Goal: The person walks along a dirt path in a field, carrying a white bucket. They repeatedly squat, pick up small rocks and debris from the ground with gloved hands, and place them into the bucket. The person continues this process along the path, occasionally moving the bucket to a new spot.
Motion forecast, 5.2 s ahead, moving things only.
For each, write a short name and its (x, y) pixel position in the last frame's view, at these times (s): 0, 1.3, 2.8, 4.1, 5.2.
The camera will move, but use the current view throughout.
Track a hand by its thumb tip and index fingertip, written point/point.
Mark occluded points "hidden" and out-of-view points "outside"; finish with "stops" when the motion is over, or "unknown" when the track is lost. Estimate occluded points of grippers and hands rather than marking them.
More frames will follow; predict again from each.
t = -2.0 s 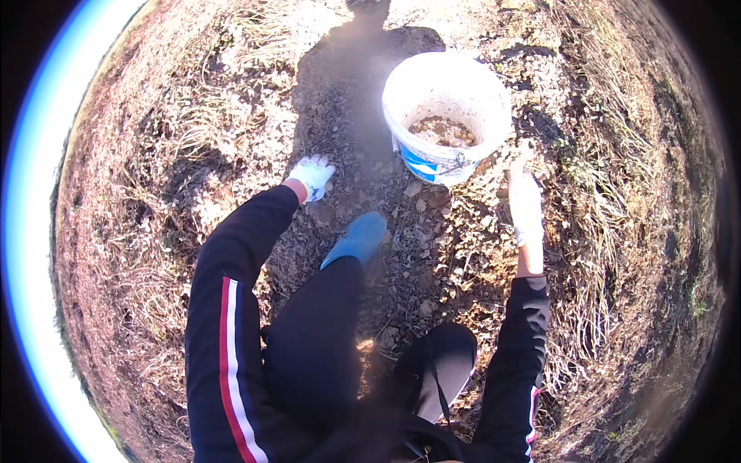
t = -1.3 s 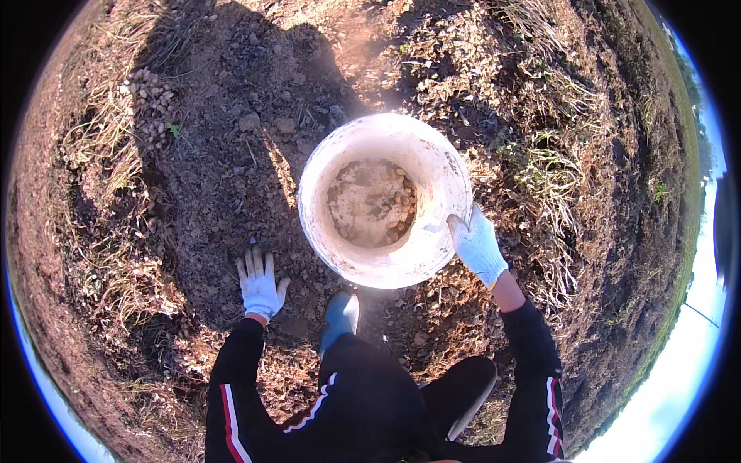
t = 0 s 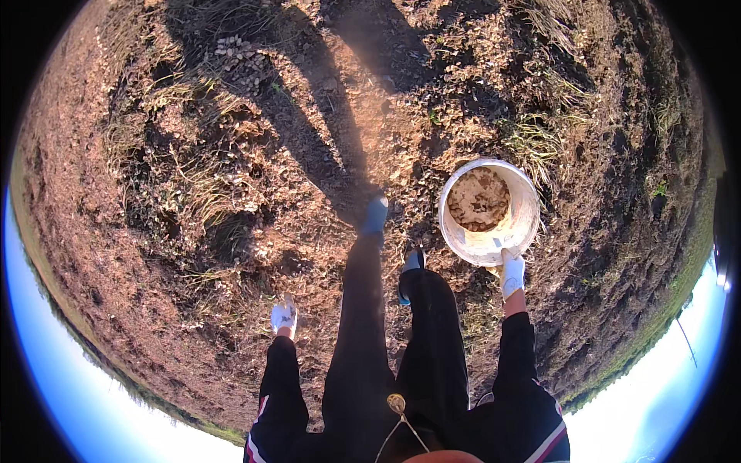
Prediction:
white plastic bucket with blue label: (489, 212) (503, 85) outside outside (584, 49)
left hand: (290, 297)/(287, 304) (445, 79)/(425, 76) outside outside outside
right hand: (502, 248)/(503, 243) (525, 126)/(522, 126) outside outside (562, 30)/(556, 43)

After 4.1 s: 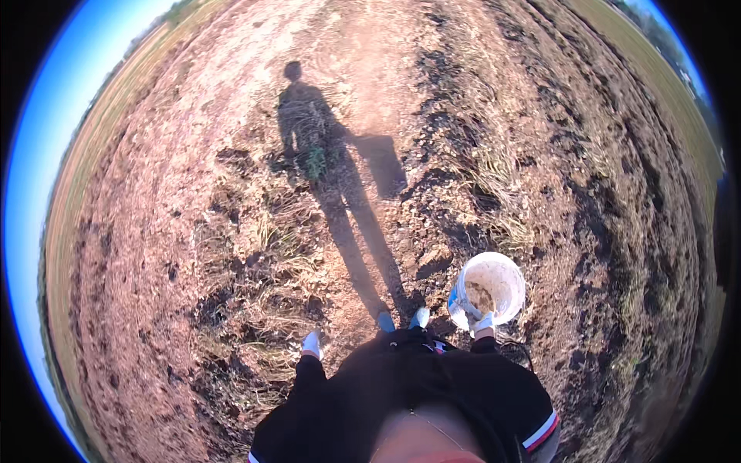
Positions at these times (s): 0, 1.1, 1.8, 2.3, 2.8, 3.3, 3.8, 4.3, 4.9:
white plastic bucket with blue label: (487, 292) (493, 370) (460, 423) (429, 422) (448, 413) (453, 410) (461, 408) (480, 392) (484, 387)
left hand: (316, 326)/(322, 328) (329, 305)/(331, 311) (376, 260)/(375, 267) (377, 260)/(376, 270) (380, 267)/(380, 277) (373, 279)/(371, 285) (363, 288)/(363, 293) (357, 294)/(358, 299) (359, 298)/(358, 303)
right hand: (482, 314)/(479, 318) (475, 368)/(474, 372) (444, 403)/(441, 407) (418, 399)/(415, 407) (434, 396)/(433, 403) (436, 395)/(439, 399) (451, 390)/(450, 393) (464, 378)/(463, 380) (472, 366)/(470, 368)

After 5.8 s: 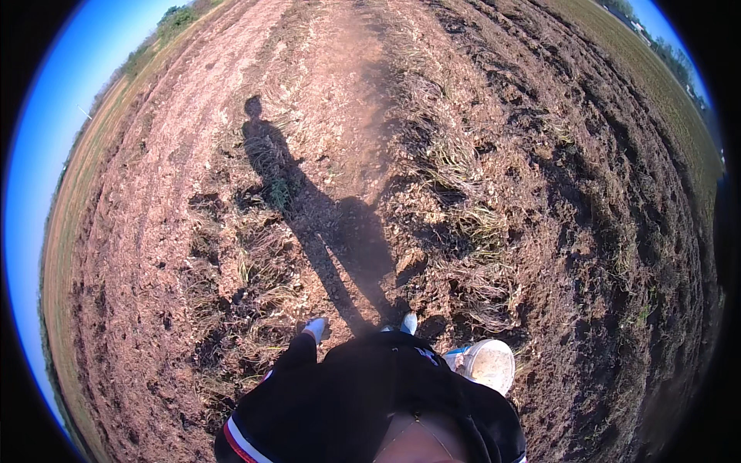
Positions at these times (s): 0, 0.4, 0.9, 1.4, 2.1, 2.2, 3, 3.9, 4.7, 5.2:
white plastic bucket with blue label: (484, 366) (490, 348) (490, 339) (497, 316) (483, 259) (482, 256) (458, 191) (441, 149) (427, 103) (417, 80)
left hand: (327, 315)/(330, 322) (327, 320)/(330, 325) (316, 335)/(320, 337) (331, 376)/(336, 377) (323, 325)/(322, 329) (323, 324)/(320, 328) (298, 274)/(301, 280) (301, 188)/(302, 194) (304, 150)/(307, 156) (304, 135)/(306, 143)
right hand: (470, 345)/(467, 348) (474, 339)/(470, 342) (487, 341)/(479, 344) (499, 322)/(489, 325) (487, 266)/(475, 267) (487, 263)/(475, 263) (459, 204)/(450, 205) (443, 158)/(435, 161) (429, 108)/(425, 113) (417, 86)/(413, 89)

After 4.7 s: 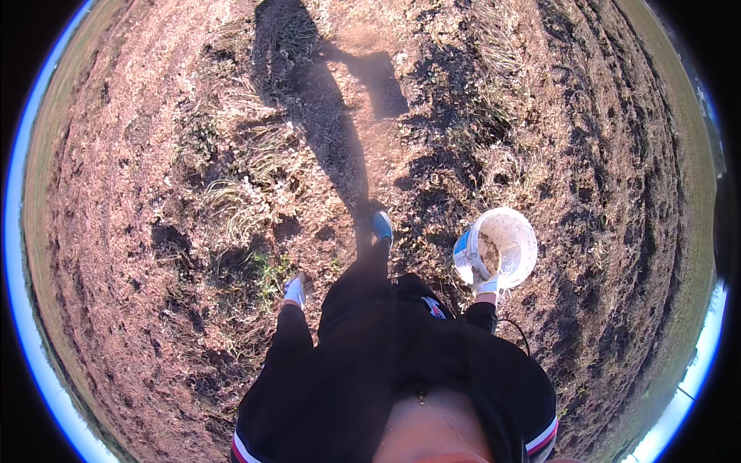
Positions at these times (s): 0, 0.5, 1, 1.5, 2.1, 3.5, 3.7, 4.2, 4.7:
white plastic bucket with blue label: (497, 249) (505, 194) (497, 136) (394, 77) (319, 122) (321, 137) (321, 133) (313, 116) (325, 99)
left hand: (301, 270)/(305, 272) (302, 244)/(304, 247) (305, 214)/(307, 221) (375, 75)/(365, 89) (318, 130)/(313, 139) (320, 148)/(320, 153) (320, 146)/(319, 149) (313, 131)/(313, 132) (320, 110)/(322, 114)
right hand: (495, 266)/(486, 262) (501, 213)/(492, 209) (497, 155)/(489, 157) (412, 95)/(415, 104) (397, 89)/(401, 94) (340, 78)/(341, 85) (363, 77)/(363, 83) (435, 106)/(438, 111) (444, 93)/(446, 100)

